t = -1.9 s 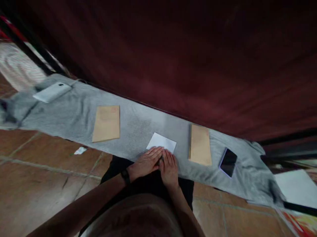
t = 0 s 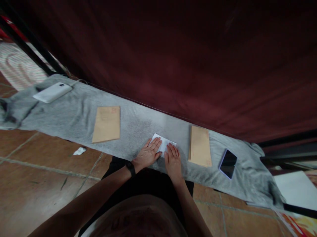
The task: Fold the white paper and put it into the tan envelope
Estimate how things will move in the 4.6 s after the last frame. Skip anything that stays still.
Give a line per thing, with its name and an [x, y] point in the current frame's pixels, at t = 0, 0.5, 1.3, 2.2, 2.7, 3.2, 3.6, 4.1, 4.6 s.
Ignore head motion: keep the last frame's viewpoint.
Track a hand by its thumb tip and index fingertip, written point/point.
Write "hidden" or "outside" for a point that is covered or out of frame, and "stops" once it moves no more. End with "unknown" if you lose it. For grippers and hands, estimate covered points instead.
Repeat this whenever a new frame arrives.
left hand: [160, 153]/[162, 143] [160, 153]/[162, 143] [166, 151]/[167, 142] [154, 144]/[152, 135] [156, 137]/[156, 133] [158, 146]/[158, 140] [152, 140]/[155, 136] [154, 136]/[157, 131] [156, 143]/[161, 138]
right hand: [166, 154]/[167, 146] [165, 152]/[166, 144] [168, 152]/[171, 144] [170, 153]/[173, 145] [166, 152]/[163, 143] [174, 148]/[174, 144] [173, 149]/[174, 144] [169, 151]/[169, 144] [159, 152]/[160, 144]

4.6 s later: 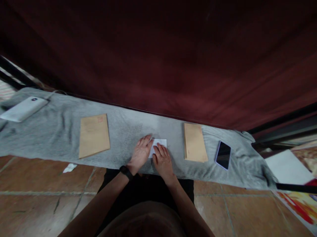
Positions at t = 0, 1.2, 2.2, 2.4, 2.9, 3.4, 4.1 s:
left hand: [150, 148]/[155, 141] [153, 167]/[152, 152] [152, 153]/[152, 143] [149, 152]/[151, 143] [142, 152]/[142, 142] [93, 158]/[96, 153] unknown
right hand: [155, 156]/[154, 147] [161, 158]/[161, 148] [159, 153]/[158, 145] [152, 151]/[152, 142] [157, 151]/[158, 142] stops

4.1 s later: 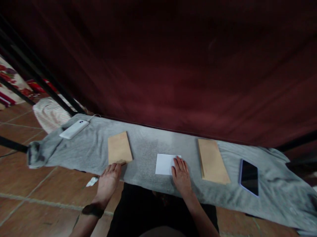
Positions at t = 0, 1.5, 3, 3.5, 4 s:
tan envelope: hidden [154, 168] [156, 178] [155, 175] [146, 168]
right hand: [174, 168]/[174, 160] [175, 173]/[172, 173] unknown

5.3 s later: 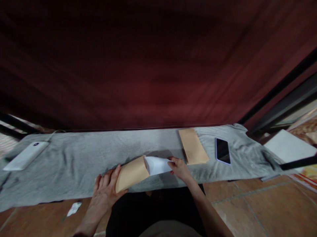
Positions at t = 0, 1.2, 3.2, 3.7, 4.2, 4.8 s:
tan envelope: [130, 174] [141, 174] [141, 159] [145, 156] [146, 158] [146, 158]
left hand: [123, 185]/[119, 167] [136, 185]/[131, 164] [126, 179]/[114, 169] [145, 164]/[143, 161] [139, 161]/[137, 153] [155, 148]/[155, 140]

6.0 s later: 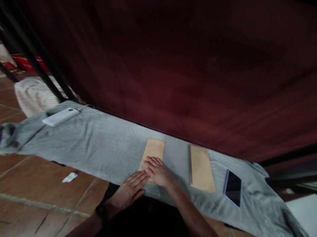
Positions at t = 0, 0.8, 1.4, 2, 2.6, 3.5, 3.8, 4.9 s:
left hand: [144, 190]/[150, 178] [144, 191]/[151, 179] [144, 189]/[150, 178] [141, 179]/[144, 177] [142, 176]/[142, 177] [146, 190]/[150, 179] [146, 192]/[151, 179] [142, 189]/[146, 176]
right hand: [148, 169]/[144, 162] [151, 150]/[153, 142] [150, 184]/[150, 170] [156, 182]/[152, 178] [157, 180]/[154, 177] [151, 191]/[150, 179] [151, 191]/[150, 179] [155, 188]/[155, 176]

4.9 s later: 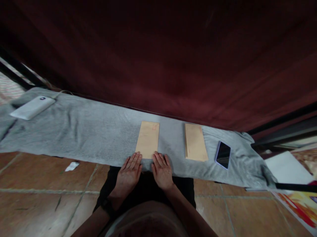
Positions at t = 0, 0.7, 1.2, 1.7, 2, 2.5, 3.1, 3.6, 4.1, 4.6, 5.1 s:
tan envelope: [148, 140] [148, 139] [148, 139] [147, 140] [147, 140] [148, 139] [148, 139] [148, 140] [149, 137] [160, 133] [156, 138]
left hand: [141, 167]/[143, 156] [144, 168]/[149, 157] [148, 163]/[150, 152] [155, 135]/[158, 128] [156, 135]/[159, 128] [150, 156]/[154, 146] [141, 167]/[142, 154] [138, 156]/[137, 147] unknown
right hand: [153, 165]/[152, 155] [149, 166]/[148, 156] [152, 165]/[152, 157] [152, 165]/[151, 156] [152, 165]/[151, 156] [151, 166]/[151, 156] [147, 168]/[147, 157] [147, 167]/[147, 156] [148, 160]/[149, 151] [163, 151]/[160, 153] [163, 161]/[159, 155]

